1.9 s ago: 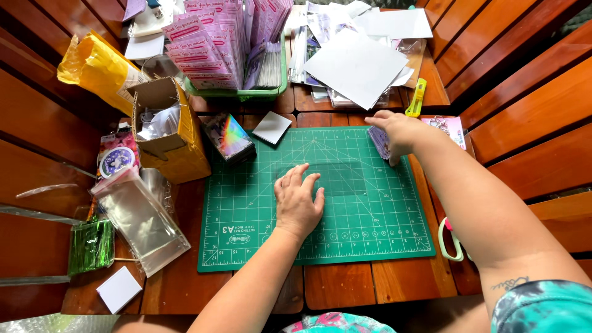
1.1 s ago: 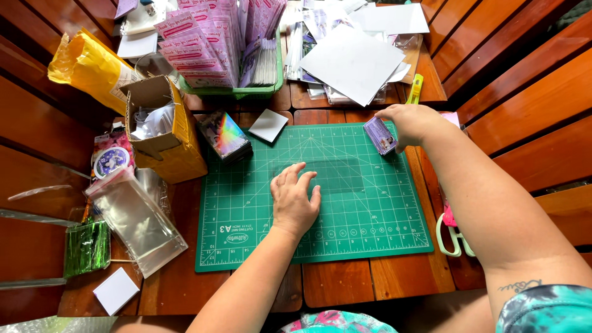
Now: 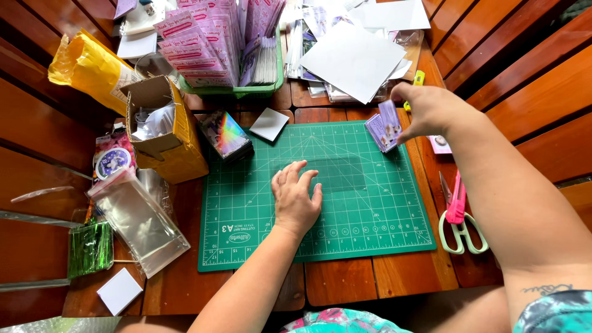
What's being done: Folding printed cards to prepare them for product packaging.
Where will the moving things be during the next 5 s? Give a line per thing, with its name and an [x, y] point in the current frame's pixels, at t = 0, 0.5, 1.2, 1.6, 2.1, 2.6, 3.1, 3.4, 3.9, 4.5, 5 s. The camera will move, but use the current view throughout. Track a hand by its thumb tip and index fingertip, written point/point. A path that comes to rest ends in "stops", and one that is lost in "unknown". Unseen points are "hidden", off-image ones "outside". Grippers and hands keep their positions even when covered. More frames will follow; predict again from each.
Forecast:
purple printed header card: [390, 120] [334, 178] [335, 194] [340, 201] [342, 203] [323, 192] [330, 197] [327, 197] [332, 201] [337, 203] [338, 203]
folded purple printed card: hidden hidden hidden hidden [345, 201] [403, 177] [404, 186] stops
left hand: [318, 187]/[315, 175] [339, 172]/[336, 172] [336, 177]/[334, 172] [339, 181]/[340, 180] [336, 183]/[336, 185] [311, 180]/[311, 178] [319, 177]/[320, 178] [318, 177]/[319, 178] [327, 188]/[329, 186] stops
right hand: [401, 149]/[394, 101] [333, 217]/[341, 154] [334, 180]/[337, 172] [338, 185]/[341, 175] [339, 190]/[340, 178] [399, 161]/[402, 153] [345, 172]/[337, 156] [325, 178]/[326, 172] [328, 186]/[329, 183] stops

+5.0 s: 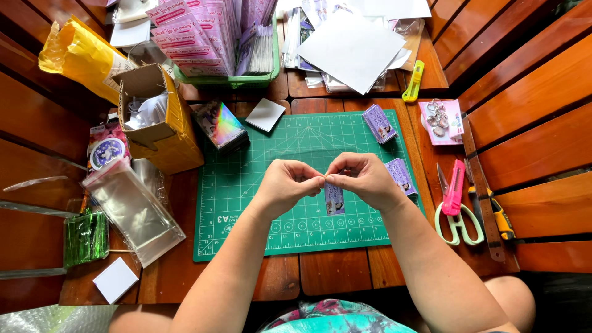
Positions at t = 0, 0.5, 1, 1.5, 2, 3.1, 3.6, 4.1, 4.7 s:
purple printed header card: [334, 195] [334, 196] [334, 196] [335, 196] [336, 198] [338, 196] [335, 183] [355, 177] [342, 180]
left hand: [322, 182]/[325, 180] [324, 182]/[325, 180] [324, 182]/[324, 181] [323, 184]/[324, 182] [326, 183]/[325, 181] [326, 179]/[325, 177] [336, 167]/[334, 169] [370, 175]/[359, 164] [335, 171]/[331, 172]
right hand: [325, 180]/[327, 177] [324, 181]/[325, 177] [325, 182]/[326, 178] [324, 183]/[326, 178] [324, 184]/[327, 180] [327, 180]/[329, 169] [332, 172]/[337, 167] [365, 160]/[366, 165] [352, 161]/[354, 167]

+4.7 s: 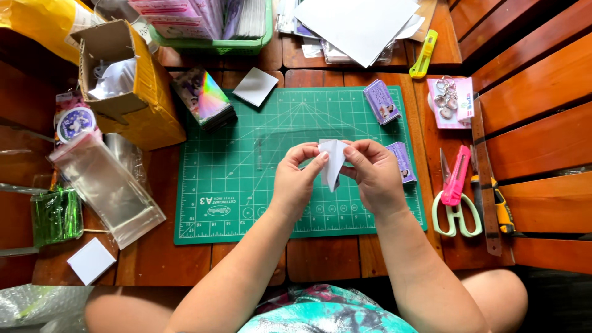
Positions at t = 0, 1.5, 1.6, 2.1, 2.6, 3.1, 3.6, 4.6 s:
purple printed header card: [333, 165] [406, 153] [403, 157] [383, 165] [365, 171] [361, 173] [361, 172] [330, 146]
clear plastic sleeve: [304, 148] [304, 150] [301, 150] [277, 155] stops
left hand: [326, 154]/[323, 155] [341, 164]/[342, 140] [336, 163]/[338, 141] [313, 160]/[315, 137] [320, 164]/[322, 139] [321, 164]/[322, 138] [305, 152]/[310, 133] [307, 156]/[309, 141]
right hand: [346, 145]/[347, 151] [403, 149]/[424, 128] [400, 155]/[422, 134] [380, 161]/[397, 140] [363, 168]/[375, 147] [359, 168]/[370, 147] [357, 169]/[369, 146] [326, 144]/[325, 128]

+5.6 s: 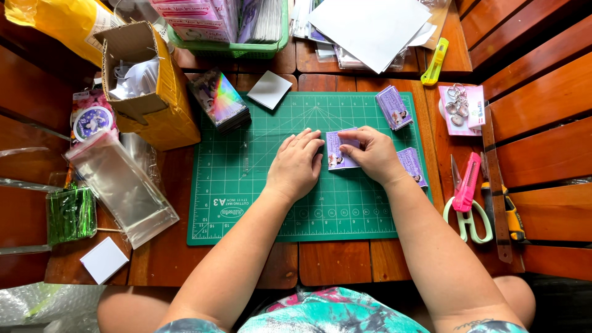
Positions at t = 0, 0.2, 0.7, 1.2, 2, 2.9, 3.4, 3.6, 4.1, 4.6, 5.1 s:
purple printed header card: [343, 149] [343, 149] [343, 149] [342, 149] [342, 150] [344, 148] [331, 149] stops
creased card with white back: hidden hidden hidden hidden hidden hidden [331, 148] [324, 151] [330, 145] [352, 114] [345, 101]
clear plastic sleeve: [290, 154] [290, 154] [292, 153] [291, 152] [291, 154] [292, 147] [277, 173] [273, 155] [283, 153] stops
left hand: [321, 158]/[323, 144] [321, 158]/[322, 144] [321, 159]/[322, 144] [321, 158]/[323, 144] [324, 159]/[323, 144] [330, 180]/[329, 129] [268, 161]/[265, 159] [298, 145]/[301, 142] [322, 160]/[320, 141] stops
right hand: [339, 149]/[339, 134] [339, 149]/[339, 134] [339, 149]/[338, 134] [339, 148]/[337, 133] [339, 147]/[337, 132] [366, 145]/[344, 131] [338, 152]/[338, 136] [333, 154]/[337, 130] [328, 157]/[336, 143] [367, 118]/[374, 98] [350, 108]/[357, 101]

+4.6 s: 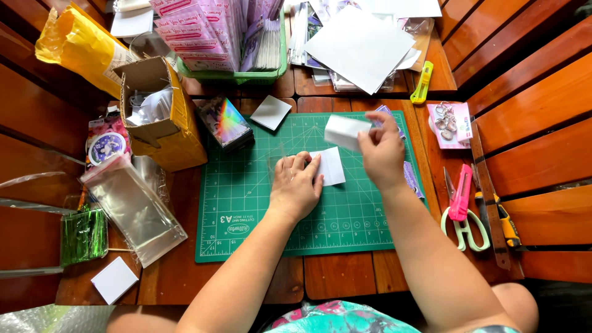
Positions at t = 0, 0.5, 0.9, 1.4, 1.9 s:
creased card with white back: [348, 132] [341, 121] [351, 122] stops
right hand: [363, 136]/[367, 118] [346, 127]/[352, 121] [348, 142]/[352, 134] [343, 167]/[339, 150] [334, 171]/[332, 153]

